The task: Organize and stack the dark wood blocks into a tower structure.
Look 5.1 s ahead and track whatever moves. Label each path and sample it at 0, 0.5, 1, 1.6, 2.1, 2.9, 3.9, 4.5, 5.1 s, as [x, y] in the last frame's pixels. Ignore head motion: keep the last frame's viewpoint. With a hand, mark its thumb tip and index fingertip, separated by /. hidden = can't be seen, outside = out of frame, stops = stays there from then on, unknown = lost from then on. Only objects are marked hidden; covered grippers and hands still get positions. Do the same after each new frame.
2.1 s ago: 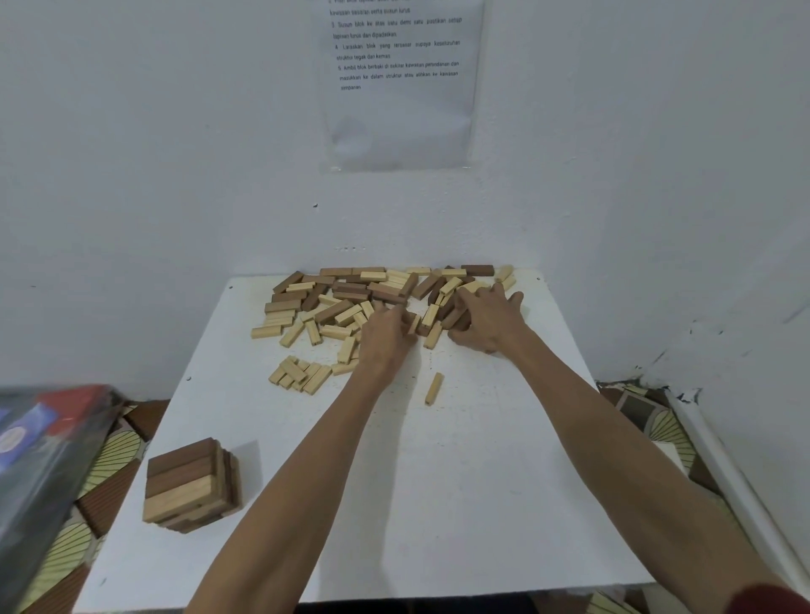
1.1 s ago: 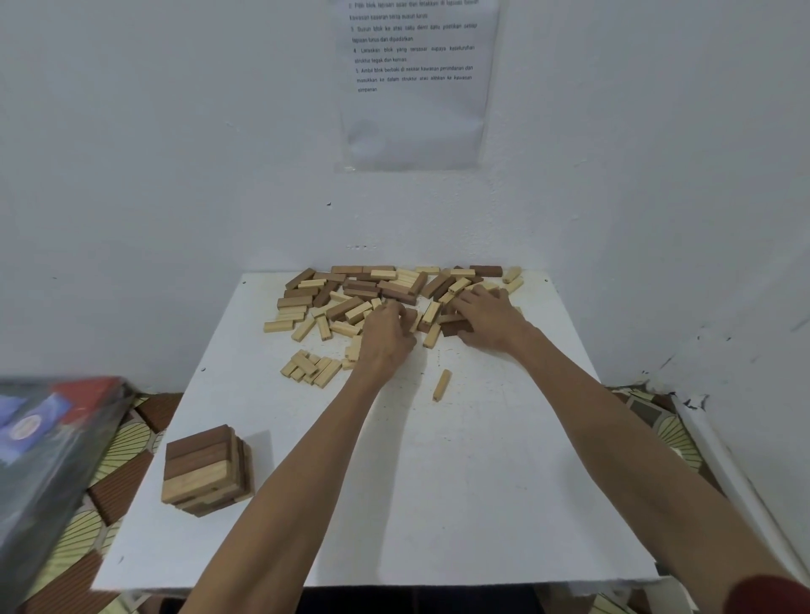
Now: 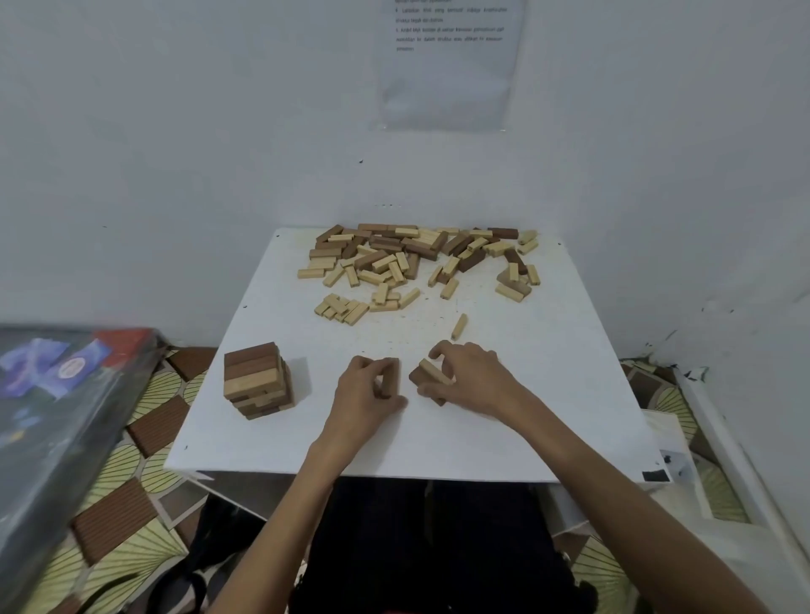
set of three wooden blocks (brown, dark, tan): [428, 379] [428, 387] [427, 390] [425, 391] [425, 390] [424, 387] [282, 337] [250, 355] [250, 360]
left hand: [405, 399]/[392, 357] [407, 400]/[403, 373] [425, 415]/[415, 367] [427, 417]/[422, 366] [427, 414]/[413, 366] [422, 411]/[417, 368] [270, 360]/[277, 313] [239, 379]/[239, 333] [238, 386]/[238, 338]
right hand: [420, 383]/[434, 358] [468, 369]/[457, 339] [446, 410]/[436, 371] [433, 422]/[427, 365] [437, 411]/[427, 366] [432, 411]/[426, 366] [289, 361]/[284, 314] [252, 376]/[248, 330] [254, 379]/[248, 335]

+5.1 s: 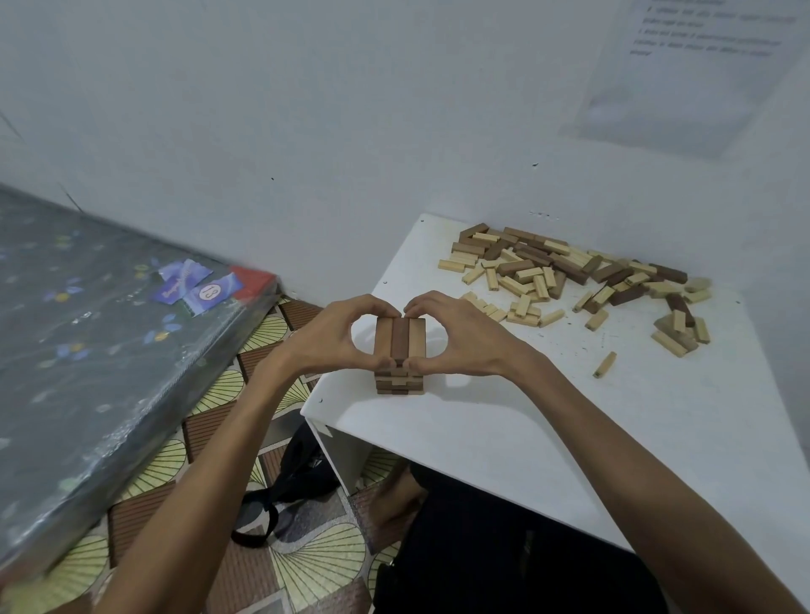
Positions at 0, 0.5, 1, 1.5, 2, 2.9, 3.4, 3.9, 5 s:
set of three wooden blocks with dark center: hidden hidden hidden hidden hidden hidden [568, 262] [579, 271] [572, 416]
left hand: [388, 361]/[397, 316] [388, 364]/[397, 320] [387, 364]/[393, 321] [393, 367]/[397, 306] [468, 332]/[465, 312] [528, 259]/[509, 262] [511, 263]/[506, 265] [567, 263]/[544, 285] [583, 449]/[556, 365]
right hand: [406, 361]/[405, 315] [404, 365]/[405, 321] [404, 366]/[406, 322] [407, 369]/[410, 308] [509, 339]/[506, 319] [581, 267]/[580, 269] [571, 271]/[578, 268] [573, 276]/[590, 264] [599, 453]/[589, 393]

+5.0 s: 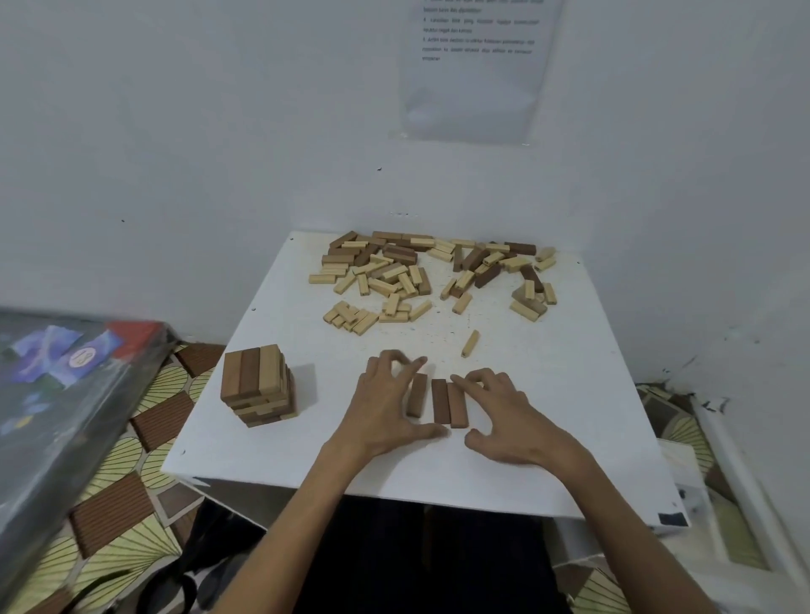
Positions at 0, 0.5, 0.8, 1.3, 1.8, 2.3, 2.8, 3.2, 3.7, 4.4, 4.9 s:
set of three wooden blocks with dark center: [439, 400] [437, 396] [438, 406] [439, 411] [440, 413] [440, 412] [440, 413] [441, 412] [440, 412] [424, 382] [310, 348]
left hand: [449, 429]/[420, 355] [450, 417]/[422, 393] [439, 434]/[438, 391] [438, 438]/[422, 393] [423, 435]/[424, 389] [422, 438]/[423, 397] [423, 437]/[425, 393] [422, 438]/[425, 395] [426, 435]/[423, 389] [407, 408]/[403, 360] [291, 378]/[292, 332]
right hand: [467, 429]/[454, 374] [455, 409]/[445, 374] [448, 429]/[439, 381] [441, 441]/[447, 398] [442, 442]/[448, 394] [455, 438]/[450, 391] [454, 438]/[450, 395] [455, 440]/[450, 396] [456, 441]/[452, 398] [442, 411]/[441, 360] [334, 377]/[333, 327]

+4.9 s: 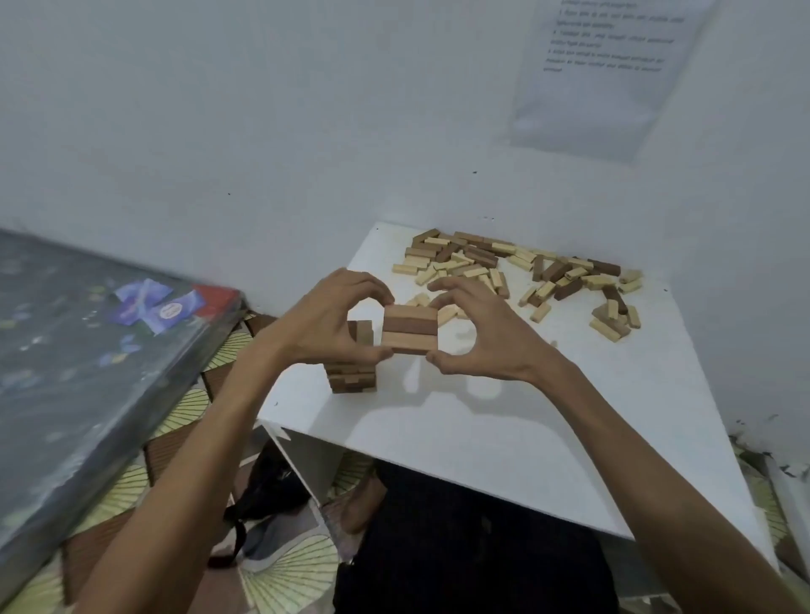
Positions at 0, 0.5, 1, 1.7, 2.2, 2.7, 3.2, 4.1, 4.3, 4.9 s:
set of three wooden blocks with dark center: [410, 327] [346, 322] [340, 332] stops
set of three wooden blocks with lighter center: hidden hidden hidden hidden hidden hidden [481, 248] [480, 248] [492, 250] [504, 376]
left hand: [392, 351]/[392, 309] [327, 341]/[329, 305] [321, 352]/[321, 314] [322, 354]/[322, 318] [327, 355]/[330, 302] [417, 300]/[412, 287] [453, 262]/[448, 257] [451, 246]/[444, 245] [460, 240]/[451, 244] [487, 379]/[477, 372]
right hand: [430, 356]/[430, 310] [365, 348]/[366, 306] [359, 354]/[358, 316] [360, 356]/[360, 318] [357, 356]/[363, 299] [464, 306]/[463, 295] [494, 260]/[496, 260] [478, 259]/[491, 251] [496, 260]/[507, 252] [501, 372]/[514, 379]

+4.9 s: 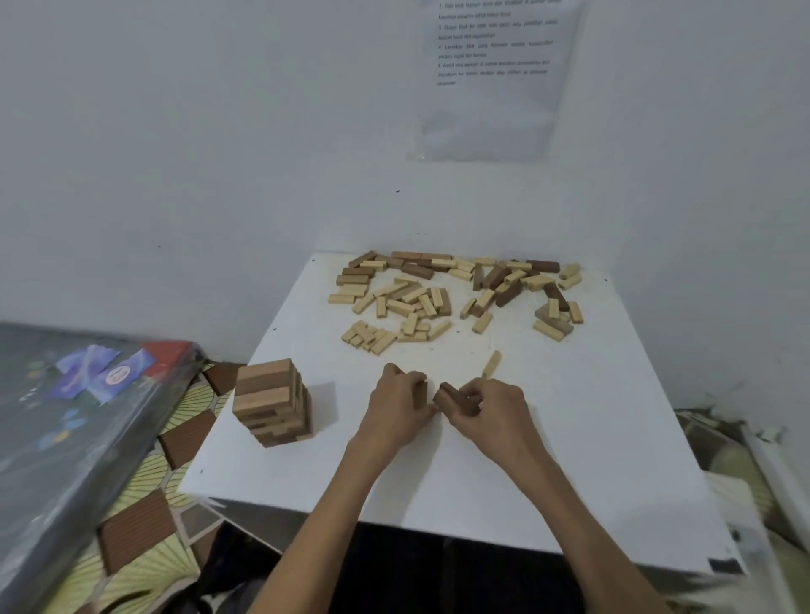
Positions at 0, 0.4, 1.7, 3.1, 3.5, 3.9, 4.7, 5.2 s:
set of three wooden blocks with lighter center: [447, 400] [454, 433] [460, 434] [460, 434] [460, 436] [454, 395] [269, 354] [249, 373]
left hand: [432, 406]/[421, 400] [446, 463]/[431, 390] [464, 463]/[449, 406] [456, 459]/[453, 410] [458, 462]/[456, 411] [448, 422]/[443, 367] [263, 377]/[270, 330] [242, 397]/[249, 351]
right hand: [442, 397]/[458, 402] [478, 423]/[487, 410] [475, 461]/[464, 405] [466, 460]/[466, 409] [466, 464]/[467, 411] [462, 427]/[460, 370] [276, 379]/[284, 329] [262, 394]/[264, 346]

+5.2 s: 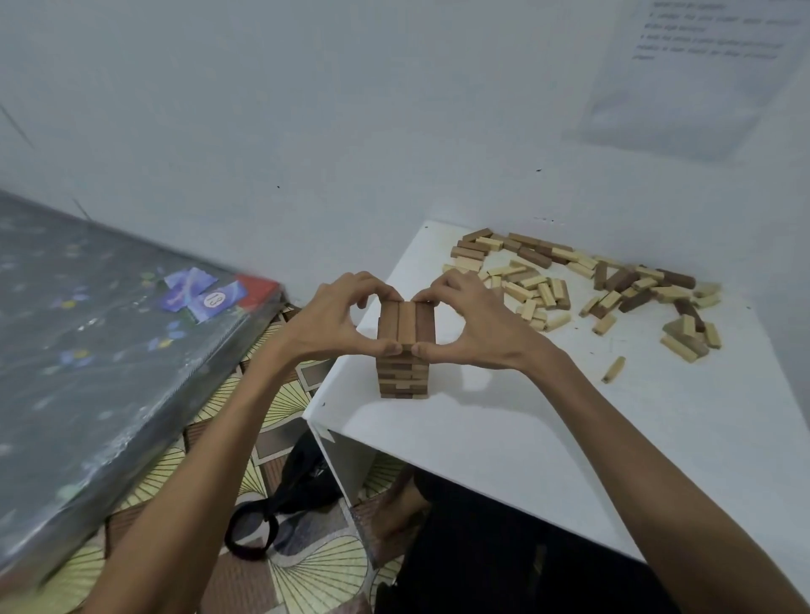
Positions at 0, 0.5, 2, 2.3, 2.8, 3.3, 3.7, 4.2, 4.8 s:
left hand: [400, 344]/[399, 302] [395, 350]/[395, 312] [393, 351]/[399, 309] [394, 352]/[399, 309] [397, 354]/[400, 304] [434, 311]/[432, 284] [572, 320]/[562, 304] [635, 278]/[623, 271] [618, 263]/[592, 267]
right hand: [416, 345]/[415, 300] [410, 353]/[409, 307] [402, 355]/[408, 307] [403, 355]/[408, 306] [404, 360]/[410, 302] [477, 340]/[474, 311] [598, 340]/[598, 320] [668, 312]/[644, 299] [645, 282]/[643, 273]

